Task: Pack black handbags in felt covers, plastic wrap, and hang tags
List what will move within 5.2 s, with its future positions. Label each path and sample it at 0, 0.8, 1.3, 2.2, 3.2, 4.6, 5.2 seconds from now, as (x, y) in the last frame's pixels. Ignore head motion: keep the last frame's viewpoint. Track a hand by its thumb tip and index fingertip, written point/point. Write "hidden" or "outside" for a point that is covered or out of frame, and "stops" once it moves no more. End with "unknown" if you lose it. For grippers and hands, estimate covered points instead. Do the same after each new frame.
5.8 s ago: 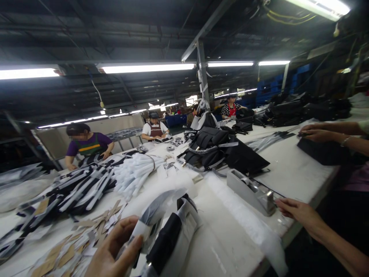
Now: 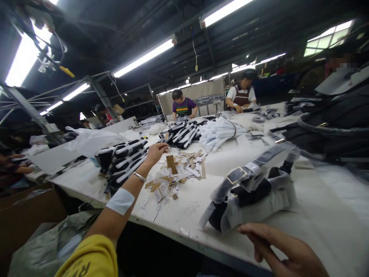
brown and white hang tag set with string: hidden (166, 168) (165, 160) (209, 188) (261, 227) (268, 227) (281, 259)
left hand: (170, 142)/(168, 139) (164, 138)/(163, 136) (165, 137)/(165, 136) (204, 147)/(209, 136) (216, 158)/(224, 153) (236, 174)/(240, 174) (248, 187)/(252, 182)
right hand: (252, 234)/(241, 224) (229, 222)/(218, 219) (205, 201)/(200, 200) (198, 181)/(205, 156) (240, 227)/(237, 197) (243, 217)/(235, 195) (264, 215)/(248, 214)

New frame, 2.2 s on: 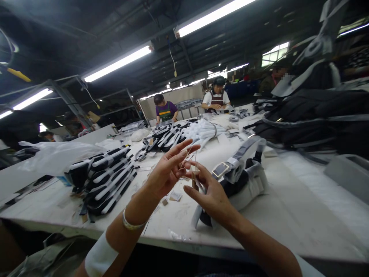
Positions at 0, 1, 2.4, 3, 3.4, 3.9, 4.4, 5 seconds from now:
black handbag with felt cover and wrapped buckle strap: (236, 183) (236, 183) (236, 183) (236, 183) (236, 183) (229, 180) stops
brown and white hang tag set with string: (195, 185) (241, 209) (247, 208) (258, 233) (256, 235) (233, 219) (224, 214) (212, 202)
left hand: (188, 147)/(192, 136) (199, 155)/(206, 149) (217, 167)/(221, 166) (228, 177)/(231, 172) (203, 166)/(203, 163) (218, 182)/(219, 182) (194, 171)/(196, 175) (199, 181)/(204, 173)
right hand: (186, 181)/(190, 155) (227, 216)/(222, 189) (229, 206)/(221, 188) (244, 200)/(232, 203) (234, 186)/(228, 189) (214, 177)/(211, 181) (224, 198)/(221, 183) (220, 199)/(214, 192)

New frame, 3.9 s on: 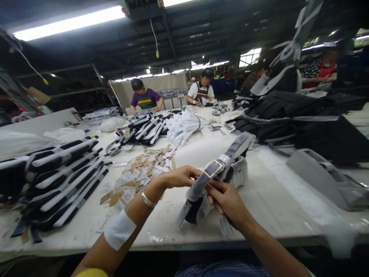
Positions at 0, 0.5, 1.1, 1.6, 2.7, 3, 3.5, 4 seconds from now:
brown and white hang tag set with string: (225, 224) (216, 221) (203, 208) (192, 202) (189, 230) (193, 224) hidden hidden
left hand: (207, 182)/(208, 181) (181, 171)/(182, 175) (187, 184)/(192, 173) (201, 206)/(198, 180) (184, 217)/(180, 210) (188, 195)/(179, 180) (197, 192)/(188, 174) (189, 202)/(183, 189)
right hand: (203, 176)/(198, 180) (214, 201)/(208, 181) (210, 201)/(204, 195) (205, 191)/(194, 184) (206, 175)/(196, 168) (211, 171)/(199, 164) (213, 171)/(202, 164) (214, 171)/(204, 163)

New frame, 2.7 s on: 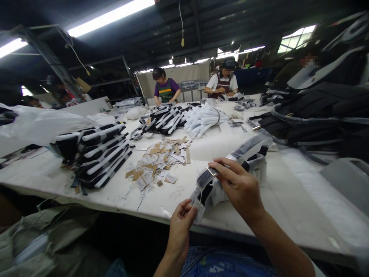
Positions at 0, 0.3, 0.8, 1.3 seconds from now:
left hand: (194, 199)/(190, 193) (200, 181)/(193, 166) (209, 180)/(202, 163) (200, 188)/(196, 176)
right hand: (220, 165)/(211, 157) (225, 163)/(215, 154) (228, 163)/(217, 155) (229, 163)/(219, 154)

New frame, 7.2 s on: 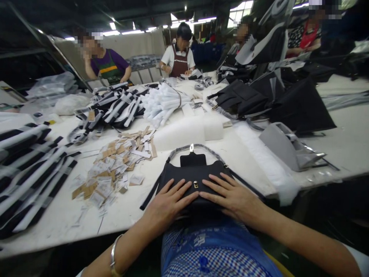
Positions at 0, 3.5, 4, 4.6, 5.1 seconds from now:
black handbag with gold clasp: (195, 185) (196, 176) (193, 184) (193, 185) (196, 180)
white felt cover sheet: hidden (183, 128) (194, 166) (205, 178) (205, 178)
white felt cover sheet: (187, 131) (183, 124) (178, 147) (178, 149) (183, 119)
left hand: (184, 201)/(198, 186) (187, 187)/(197, 185) (182, 196)/(198, 184) (188, 197)/(199, 184) (188, 194)/(199, 182)
right hand: (221, 196)/(201, 186) (194, 99)/(191, 101) (218, 177)/(213, 177) (195, 154)/(188, 152) (192, 108)/(189, 98)

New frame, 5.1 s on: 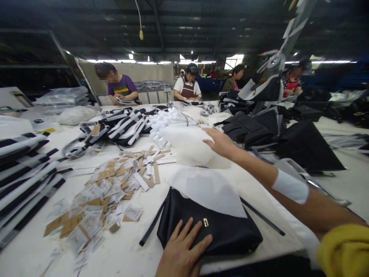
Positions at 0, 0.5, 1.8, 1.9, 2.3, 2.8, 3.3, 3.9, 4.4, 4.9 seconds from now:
white felt cover sheet: (208, 190) (201, 190) (207, 218) (205, 219) (205, 213) (204, 214) (204, 216) (205, 215) (206, 216) (204, 210)
white felt cover sheet: (190, 143) (201, 148) stops
left hand: (198, 245)/(213, 229) (197, 248)/(212, 230) (199, 230)/(203, 211) (199, 232)/(203, 215) (199, 230)/(215, 218) (197, 231)/(208, 216) (197, 231)/(208, 217) (198, 231)/(207, 217) (198, 233)/(205, 213) (197, 234)/(203, 214)
right hand: (204, 136)/(202, 125) (211, 204)/(198, 194) (218, 232)/(207, 208) (219, 223)/(208, 209) (222, 222)/(209, 207) (226, 223)/(208, 213) (228, 225)/(208, 219) (231, 227)/(208, 216) (225, 234)/(211, 212) (226, 234)/(212, 209)

